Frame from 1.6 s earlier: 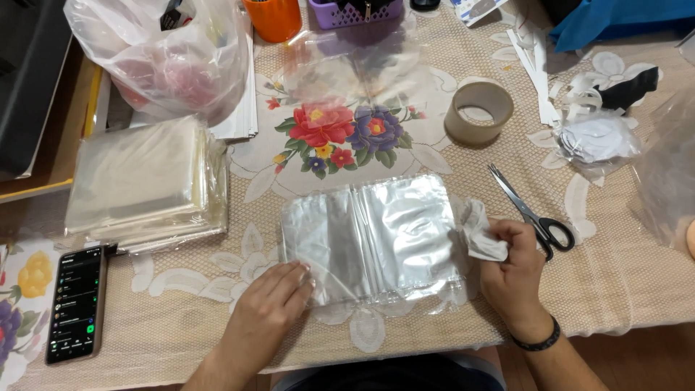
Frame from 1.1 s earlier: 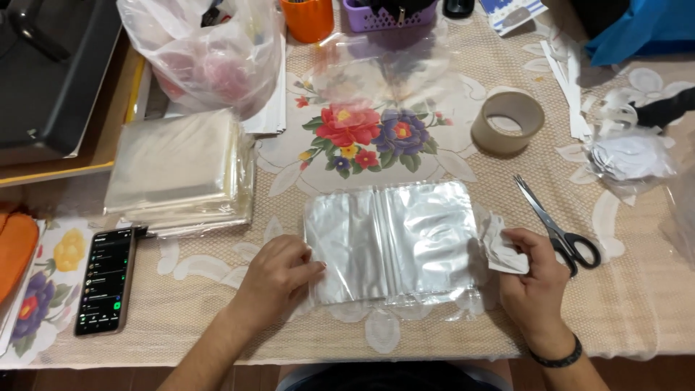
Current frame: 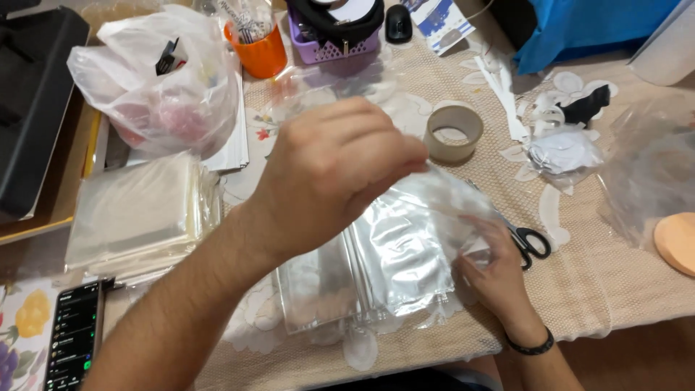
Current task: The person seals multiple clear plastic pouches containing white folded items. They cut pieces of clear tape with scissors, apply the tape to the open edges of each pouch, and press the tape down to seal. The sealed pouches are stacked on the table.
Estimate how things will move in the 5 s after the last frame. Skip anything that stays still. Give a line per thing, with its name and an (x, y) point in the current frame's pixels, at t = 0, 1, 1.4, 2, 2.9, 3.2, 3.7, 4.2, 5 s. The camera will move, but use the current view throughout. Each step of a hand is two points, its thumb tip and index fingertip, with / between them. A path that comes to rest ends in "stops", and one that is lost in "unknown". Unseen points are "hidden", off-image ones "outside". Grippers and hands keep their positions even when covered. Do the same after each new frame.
crumpled white tissue: (476, 250) (507, 140) (431, 69) (411, 61) (346, 66) (301, 124) (278, 56) (311, 114) (360, 57)
clear plastic pouch sheet: (418, 217) (376, 124) (353, 94) (347, 107) stops
left hand: (431, 156)/(416, 157) (279, 89)/(277, 95) (288, 90)/(287, 95) (308, 100)/(294, 94) (351, 165)/(346, 139) (351, 166)/(346, 144) (339, 159)/(334, 132) (303, 146)/(298, 129) (291, 128)/(280, 108)
right hand: (460, 256)/(460, 218) (472, 136)/(469, 139) (417, 84)/(418, 86) (405, 73)/(419, 47) (356, 76)/(344, 70) (316, 132)/(305, 128) (294, 63)/(283, 55) (310, 139)/(301, 120) (364, 77)/(359, 66)

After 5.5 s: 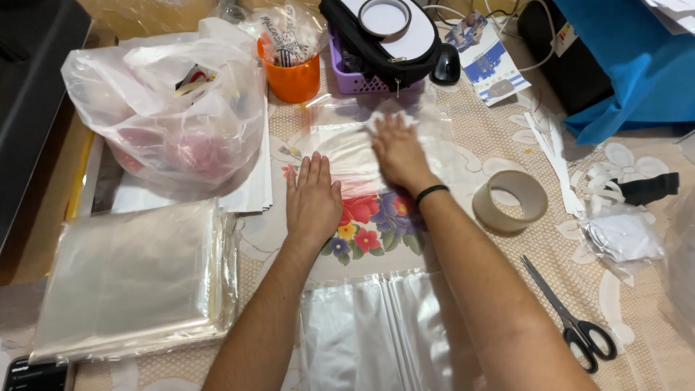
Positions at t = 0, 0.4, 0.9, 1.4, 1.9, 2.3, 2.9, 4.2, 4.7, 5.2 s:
crumpled white tissue: (390, 116) (460, 112) (421, 152) (436, 276) (383, 315) (481, 268) (471, 345) (341, 312) outside outside
left hand: (336, 181)/(326, 160) (335, 179)/(325, 159) (338, 180)/(327, 159) (366, 226)/(343, 203) outside/(353, 322) outside/(350, 323) outside/(342, 320) (310, 386)/(313, 333) (319, 360)/(325, 311) outside
right hand: (367, 142)/(371, 119) (452, 123)/(459, 108) (416, 172)/(414, 146) (456, 323)/(437, 279) (377, 353)/(368, 307) (472, 295)/(478, 261) (463, 379)/(466, 332) (347, 356)/(335, 305) outside outside

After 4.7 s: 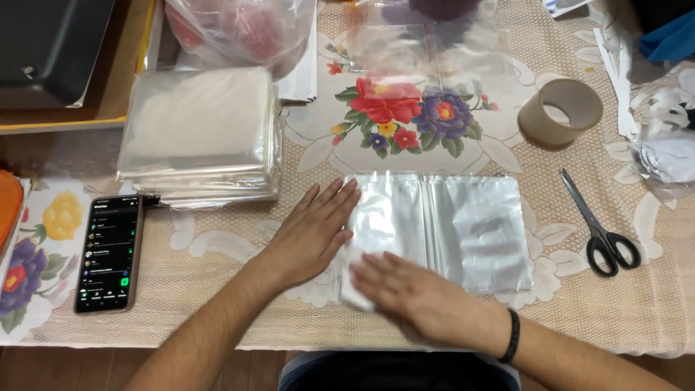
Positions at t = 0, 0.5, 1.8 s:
crumpled white tissue: (358, 285) (370, 263) (512, 171)
left hand: (349, 232)/(359, 192) (375, 352)/(385, 294) (378, 277)/(375, 210)
right hand: (389, 309)/(351, 282) (409, 289)/(373, 264) (492, 206)/(489, 175)

